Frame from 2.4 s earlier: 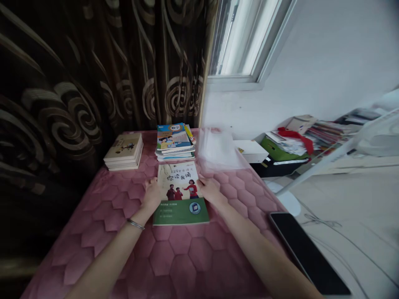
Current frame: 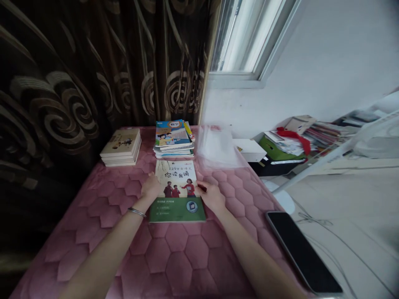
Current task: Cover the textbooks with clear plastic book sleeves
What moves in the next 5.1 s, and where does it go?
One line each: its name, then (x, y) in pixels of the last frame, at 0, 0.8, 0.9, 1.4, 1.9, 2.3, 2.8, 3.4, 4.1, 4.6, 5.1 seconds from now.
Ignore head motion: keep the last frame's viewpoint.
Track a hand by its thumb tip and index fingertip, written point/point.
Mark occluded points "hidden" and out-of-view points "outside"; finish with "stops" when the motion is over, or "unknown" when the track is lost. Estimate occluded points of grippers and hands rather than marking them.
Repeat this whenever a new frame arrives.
left hand: (158, 178)/(156, 174) (162, 184)/(165, 174) (162, 188)/(165, 176) (167, 174)/(171, 166) (158, 173)/(159, 165) (165, 218)/(169, 210) (158, 212)/(159, 216) (150, 213)/(153, 213) (162, 213)/(166, 215) (150, 212)/(155, 201) (155, 195)/(152, 194)
right hand: (198, 187)/(193, 182) (193, 186)/(188, 181) (193, 186)/(188, 181) (176, 176)/(172, 168) (180, 171)/(181, 164) (174, 215)/(171, 211) (179, 211)/(179, 214) (199, 212)/(194, 213) (181, 211)/(179, 213) (208, 205)/(200, 205) (187, 191)/(186, 192)

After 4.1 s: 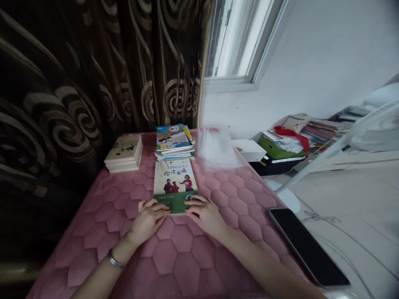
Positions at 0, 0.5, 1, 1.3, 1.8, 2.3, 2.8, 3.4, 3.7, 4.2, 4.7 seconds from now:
green and white textbook: (176, 185) (176, 185) (177, 187) (171, 196) (176, 184) (175, 181) stops
left hand: (167, 215)/(171, 217) (155, 215)/(160, 204) (159, 199)/(156, 198) (147, 201)/(148, 199) (165, 166)/(164, 167) (150, 178)/(149, 172) (155, 192)/(155, 182) (148, 203)/(149, 193) (149, 200)/(150, 194) (163, 201)/(168, 196) (166, 197)/(170, 199)
right hand: (186, 213)/(184, 215) (212, 205)/(203, 206) (190, 193)/(189, 194) (189, 175)/(186, 177) (201, 182)/(196, 177) (202, 181)/(197, 179) (201, 185)/(196, 180) (203, 196)/(199, 186) (204, 194)/(199, 188) (190, 199)/(187, 191) (179, 196)/(180, 198)

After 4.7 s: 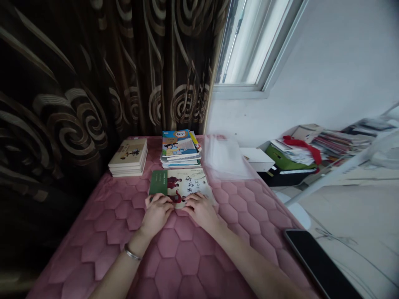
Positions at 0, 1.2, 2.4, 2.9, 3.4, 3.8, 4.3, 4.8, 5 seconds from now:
green and white textbook: (180, 188) (179, 188) (179, 186) (178, 187) (179, 188) (179, 187) (179, 187) (180, 190) (182, 211)
left hand: (171, 208)/(175, 210) (147, 210)/(159, 203) (172, 207)/(177, 207) (154, 207)/(156, 204) (148, 208)/(149, 204) (149, 208)/(150, 204) (165, 210)/(170, 200) (179, 212)/(188, 204) (168, 235)/(180, 227)
right hand: (184, 207)/(186, 209) (218, 206)/(202, 197) (180, 205)/(180, 206) (204, 202)/(203, 202) (215, 202)/(207, 201) (217, 202)/(207, 200) (223, 204)/(208, 200) (227, 201)/(216, 191) (219, 194)/(211, 190)

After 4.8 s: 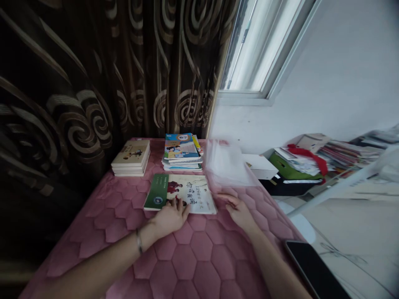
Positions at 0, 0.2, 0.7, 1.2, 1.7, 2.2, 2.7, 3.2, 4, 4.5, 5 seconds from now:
green and white textbook: (180, 193) (181, 213) (180, 207) (182, 197) stops
left hand: (178, 215)/(188, 207) (166, 236)/(179, 230) (161, 204)/(165, 204) (161, 195)/(168, 194) (160, 207)/(164, 196) (161, 210)/(166, 204) (171, 232)/(172, 224) (169, 231)/(171, 226) (158, 233)/(164, 227) (176, 232)/(175, 228) (167, 231)/(168, 225)
right hand: (227, 206)/(216, 196) (220, 199)/(212, 195) (197, 206)/(205, 211) (201, 200)/(202, 198) (202, 201)/(198, 195) (202, 201)/(199, 195) (181, 233)/(181, 227) (184, 232)/(182, 229) (207, 232)/(197, 230) (183, 233)/(182, 231) (191, 231)/(188, 230)

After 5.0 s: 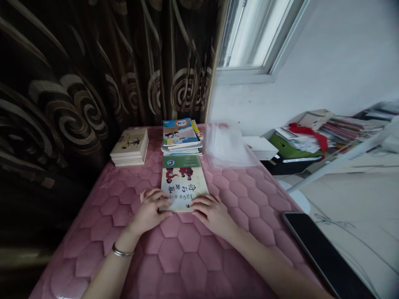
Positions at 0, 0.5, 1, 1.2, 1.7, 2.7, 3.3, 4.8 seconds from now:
green and white textbook: (183, 181) (183, 182) (183, 182) (183, 182) (183, 182) (185, 178) (180, 177) (182, 173)
left hand: (170, 213)/(171, 208) (160, 214)/(164, 209) (158, 216)/(162, 210) (162, 205)/(161, 206) (163, 188)/(162, 192) (167, 160)/(174, 157) (174, 183)/(177, 185) (165, 191)/(171, 185)
right hand: (193, 211)/(191, 210) (211, 211)/(202, 206) (215, 212)/(203, 209) (217, 212)/(203, 208) (209, 206)/(203, 209) (213, 177)/(210, 169) (211, 178)/(205, 176) (211, 191)/(211, 195)

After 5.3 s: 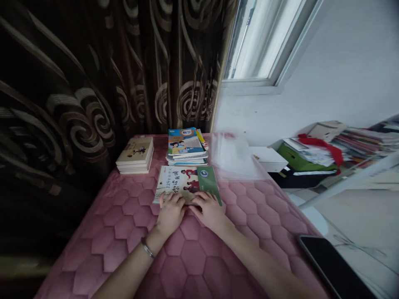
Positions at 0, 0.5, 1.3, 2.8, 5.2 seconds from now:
green and white textbook: (187, 184) (187, 185) (187, 185) (182, 205) (186, 196)
left hand: (184, 206)/(188, 205) (165, 203)/(170, 199) (163, 206)/(173, 200) (166, 194)/(163, 189) (173, 190)/(168, 186)
right hand: (192, 205)/(192, 205) (201, 204)/(196, 206) (215, 206)/(204, 206) (200, 199)/(198, 195) (198, 185)/(196, 191)

